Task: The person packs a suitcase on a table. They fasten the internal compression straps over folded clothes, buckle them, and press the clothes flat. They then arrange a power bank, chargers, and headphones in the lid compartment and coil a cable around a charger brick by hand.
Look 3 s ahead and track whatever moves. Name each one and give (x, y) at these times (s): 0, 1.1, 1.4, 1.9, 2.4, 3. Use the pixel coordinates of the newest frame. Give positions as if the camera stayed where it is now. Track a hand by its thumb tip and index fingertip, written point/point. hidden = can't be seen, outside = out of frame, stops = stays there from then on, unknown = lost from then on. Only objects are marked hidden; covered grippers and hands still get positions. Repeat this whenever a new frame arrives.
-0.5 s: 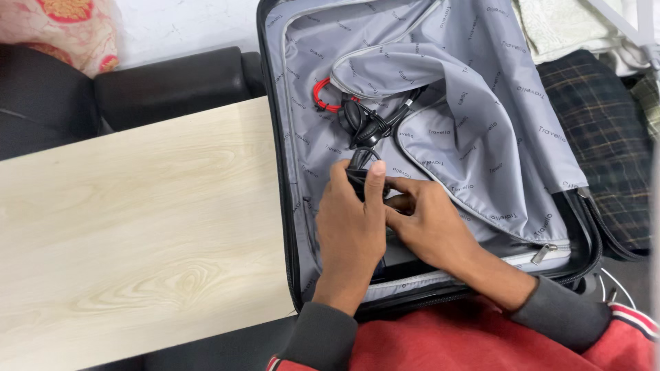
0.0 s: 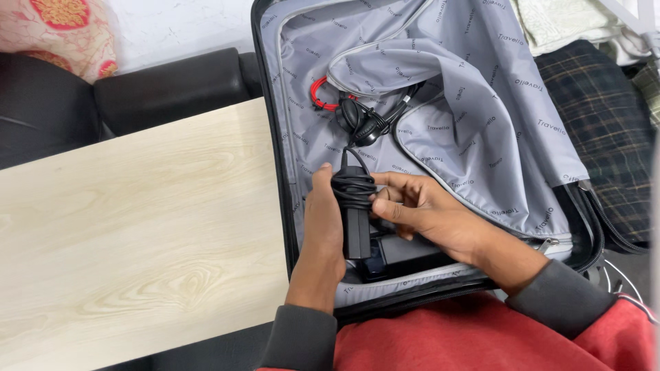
black charger brick with coiled cable: (355, 211) (377, 198) (366, 198) (349, 214) (365, 199) (345, 188)
left hand: (324, 167)/(360, 192) (364, 155)/(356, 169) (344, 153)/(353, 172) (325, 171)/(360, 182) (331, 141)/(377, 170) (314, 148)/(351, 152)
right hand: (376, 202)/(361, 184) (385, 202)/(377, 194) (385, 206)/(378, 211) (383, 201)/(372, 185) (387, 175)/(390, 175) (379, 185)/(371, 162)

